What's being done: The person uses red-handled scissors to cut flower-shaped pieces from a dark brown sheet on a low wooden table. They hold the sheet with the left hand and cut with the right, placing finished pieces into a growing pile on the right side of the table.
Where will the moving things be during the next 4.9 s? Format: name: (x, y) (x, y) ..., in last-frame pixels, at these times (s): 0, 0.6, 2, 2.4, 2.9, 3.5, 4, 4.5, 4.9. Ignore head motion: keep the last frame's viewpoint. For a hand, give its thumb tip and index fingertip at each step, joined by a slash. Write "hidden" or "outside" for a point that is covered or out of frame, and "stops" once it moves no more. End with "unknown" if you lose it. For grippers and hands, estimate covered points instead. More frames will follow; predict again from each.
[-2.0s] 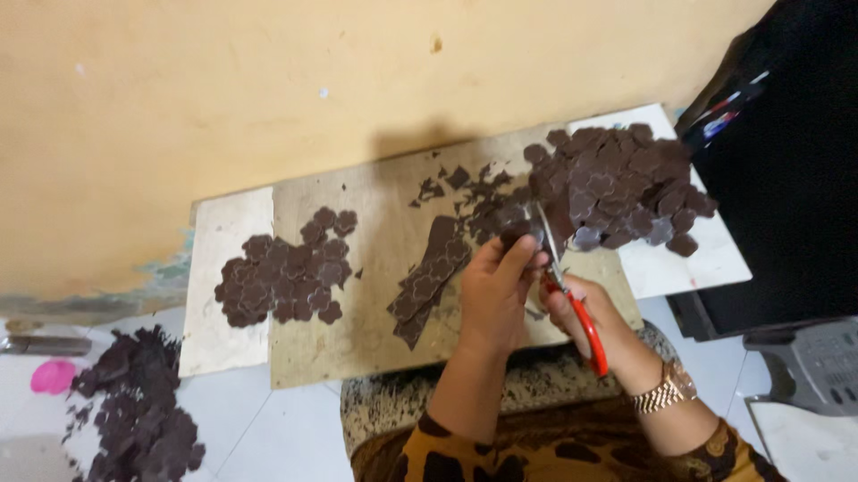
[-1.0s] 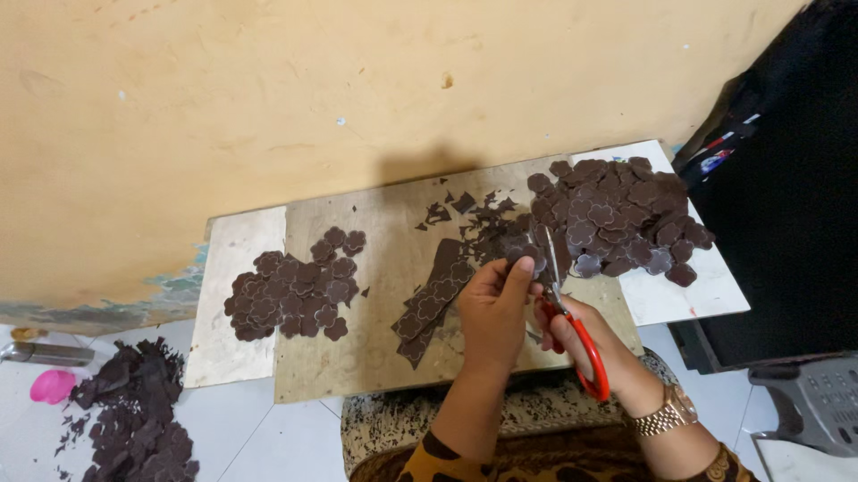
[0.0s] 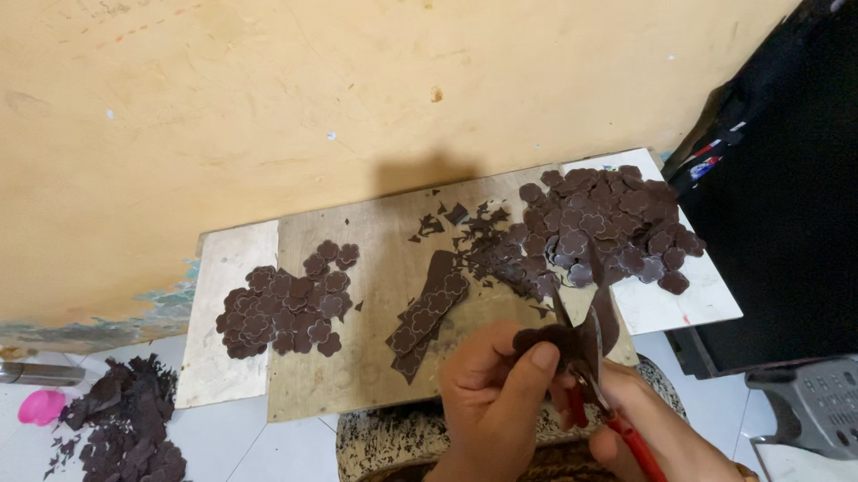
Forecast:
red-handled scissors: (597, 399) (557, 325) (563, 322) (563, 285) (554, 280) (552, 305) (555, 313) stops
small brown flower cutout: (547, 344) (521, 278) (516, 275) (511, 230) (508, 231) (504, 254) stops
left hand: (540, 349)/(552, 352) (515, 277)/(528, 281) (524, 275)/(529, 277) (519, 238)/(521, 229) (517, 234)/(515, 234) (512, 263)/(514, 260) (512, 268)/(507, 263) (509, 268)/(497, 258) (512, 271)/(498, 259)
right hand: (583, 445)/(570, 362) (558, 328)/(546, 356) (554, 331)/(568, 353) (549, 288)/(564, 314) (544, 288)/(546, 311) (543, 310)/(553, 334) (542, 316)/(557, 338) (541, 320)/(559, 337) (543, 323)/(553, 339)

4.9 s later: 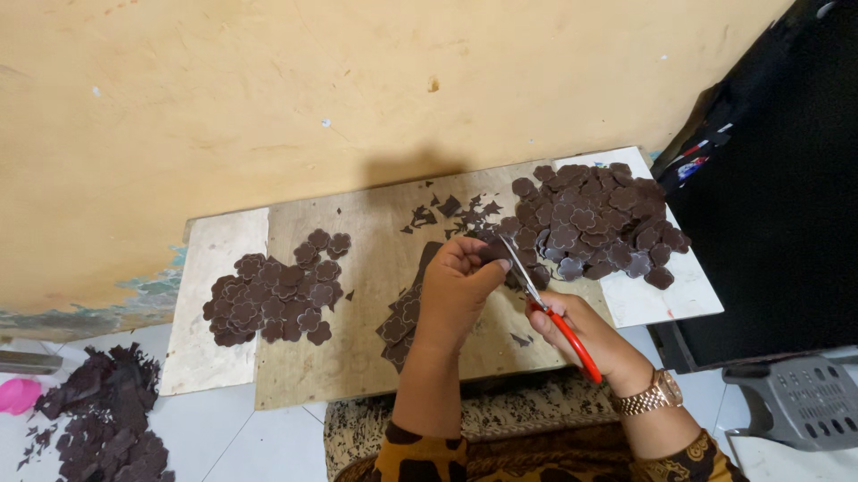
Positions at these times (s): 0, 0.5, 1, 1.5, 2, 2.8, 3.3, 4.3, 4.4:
small brown flower cutout: (495, 253) (498, 258) (506, 260) (512, 267) (505, 261) (506, 259) (520, 268) (506, 268) (506, 269)
left hand: (503, 263)/(490, 252) (498, 262)/(490, 256) (514, 264)/(511, 257) (515, 267)/(514, 265) (513, 265)/(513, 261) (513, 263)/(512, 258) (521, 268)/(520, 266) (503, 265)/(504, 264) (502, 267)/(502, 265)
right hand: (532, 315)/(541, 331) (534, 312)/(541, 332) (539, 311)/(538, 332) (546, 308)/(532, 328) (541, 317)/(532, 329) (540, 314)/(539, 325) (556, 310)/(546, 336) (535, 310)/(546, 334) (536, 311)/(547, 333)

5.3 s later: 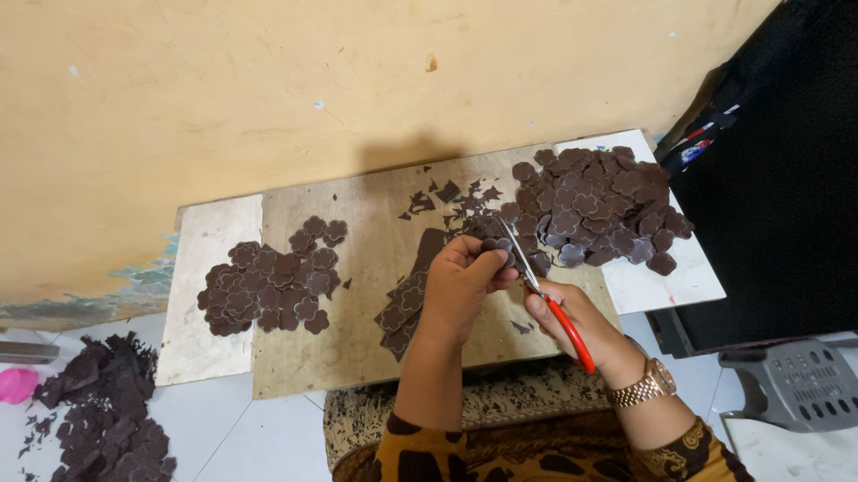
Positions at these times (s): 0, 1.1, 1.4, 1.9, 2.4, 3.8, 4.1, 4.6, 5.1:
red-handled scissors: (543, 295) (571, 276) (587, 270) (589, 265) (569, 274) (568, 274) (593, 268) (572, 273) (568, 202)
small brown flower cutout: (497, 250) (526, 268) (537, 272) (530, 259) (457, 242) hidden hidden hidden hidden
brown sheet strip with flower outlines: hidden hidden hidden hidden (502, 267) (502, 267) (526, 277) (511, 274) (465, 221)
layered brown strip with flower outlines: (405, 300) (405, 300) (405, 300) (405, 300) (405, 300) (424, 271) (416, 301) stops
left hand: (499, 251)/(494, 254) (503, 267)/(504, 271) (516, 274)/(516, 277) (520, 271)/(519, 265) (448, 246)/(449, 240) (444, 286)/(404, 270) (516, 291)/(528, 260) (490, 277)/(490, 273) (477, 260)/(469, 259)
right hand: (531, 296)/(530, 315) (550, 284)/(534, 297) (547, 284)/(541, 286) (550, 277)/(544, 279) (538, 281)/(535, 285) (541, 282)/(541, 293) (561, 273)/(562, 284) (540, 276)/(540, 294) (506, 228)/(526, 229)

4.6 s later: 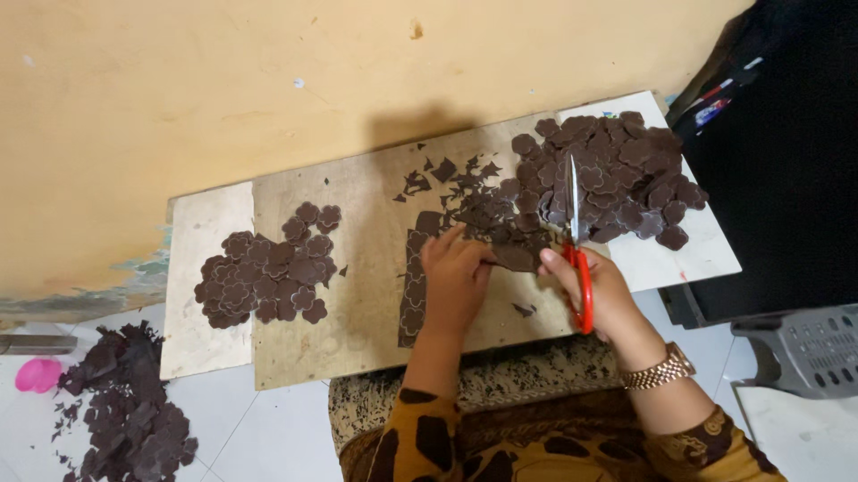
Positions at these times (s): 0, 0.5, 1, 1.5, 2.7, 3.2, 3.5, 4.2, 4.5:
red-handled scissors: (576, 250) (570, 179) (560, 239) (552, 284) (552, 279) (554, 275) (553, 276) stops
brown sheet strip with flower outlines: (511, 257) (455, 207) (419, 224) (441, 225) (451, 239) (455, 230) (449, 222) (434, 203) (436, 198)
left hand: (491, 257)/(491, 254) (475, 243)/(467, 242) (482, 222)/(498, 227) (509, 234)/(515, 230) (516, 242)/(520, 236) (509, 233)/(509, 229) (505, 230)/(506, 224) (498, 231)/(494, 218) (499, 232)/(494, 214)
right hand: (543, 255)/(543, 273) (504, 208)/(525, 209) (513, 263)/(521, 258) (521, 309)/(520, 292) (545, 289)/(535, 303) (547, 282)/(541, 303) (544, 285)/(544, 306) (539, 287)/(548, 312) (539, 290)/(550, 314)

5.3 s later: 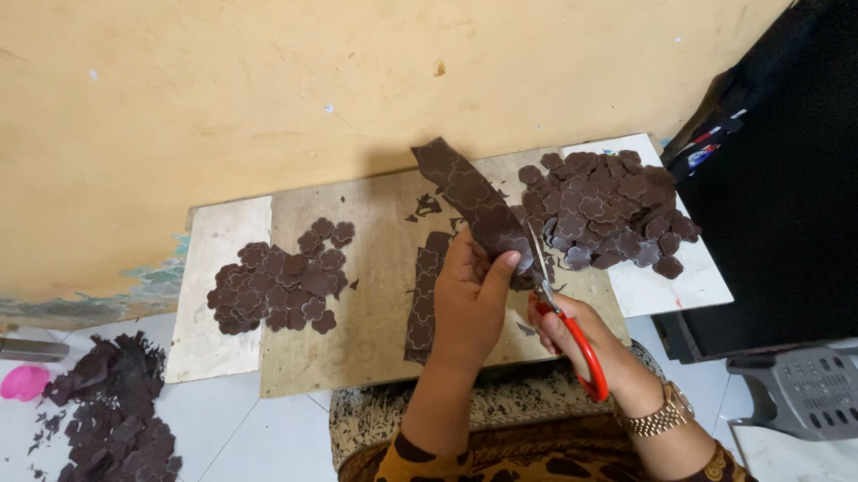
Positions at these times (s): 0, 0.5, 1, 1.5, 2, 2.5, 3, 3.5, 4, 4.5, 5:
red-handled scissors: (552, 303) (556, 307) (553, 308) (556, 309) (561, 310) (559, 310) (563, 314) (563, 318) (566, 321) (565, 317) (563, 312)
brown sheet strip with flower outlines: (476, 201) (484, 201) (495, 197) (509, 200) (511, 202) (512, 204) (500, 209) (489, 228) (492, 225) (487, 224) (480, 243)
left hand: (513, 255)/(503, 226) (512, 256)/(494, 220) (509, 254)/(492, 217) (520, 262)/(501, 221) (523, 262)/(504, 225) (519, 259)/(507, 232) (530, 269)/(523, 257) stops
right hand: (547, 314)/(547, 336) (547, 319)/(551, 339) (544, 320)/(550, 341) (553, 325)/(548, 335) (559, 322)/(556, 337) (553, 321)/(553, 335) (571, 329)/(549, 340) (558, 340)/(532, 325) (565, 337)/(539, 337) (566, 326)/(555, 340) (561, 322)/(560, 339)

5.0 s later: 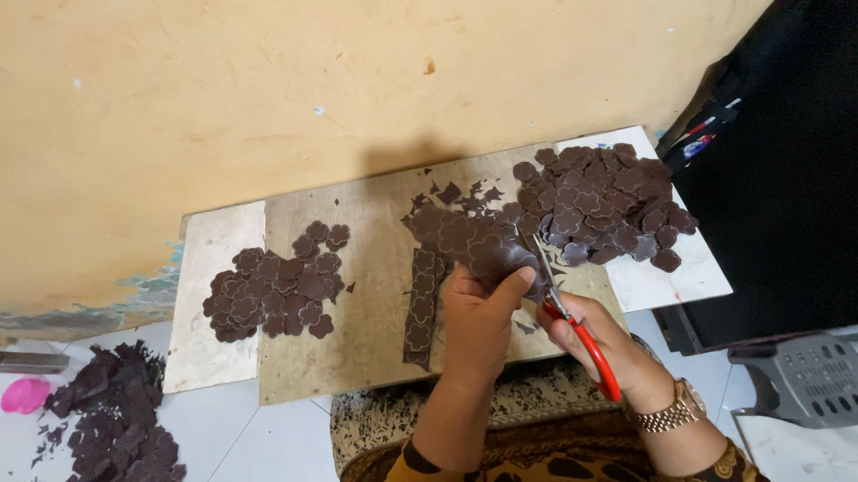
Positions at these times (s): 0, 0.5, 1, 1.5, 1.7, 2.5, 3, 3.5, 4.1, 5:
brown sheet strip with flower outlines: (476, 242) (477, 252) (475, 247) (477, 222) (477, 221) (501, 213) (498, 209) (496, 209) (501, 208) (509, 210)
left hand: (526, 274)/(516, 258) (527, 268)/(518, 256) (525, 266)/(510, 253) (508, 257)/(505, 250) (507, 258)/(506, 250) (511, 269)/(506, 229) (512, 268)/(505, 228) (513, 267)/(508, 231) (512, 271)/(513, 234) (512, 272)/(503, 221)
right hand: (559, 319)/(560, 336) (550, 314)/(545, 331) (549, 312)/(544, 331) (540, 312)/(542, 331) (545, 306)/(546, 332) (544, 325)/(531, 333) (545, 324)/(536, 335) (543, 319)/(541, 335) (546, 316)/(544, 332) (545, 323)/(552, 337)

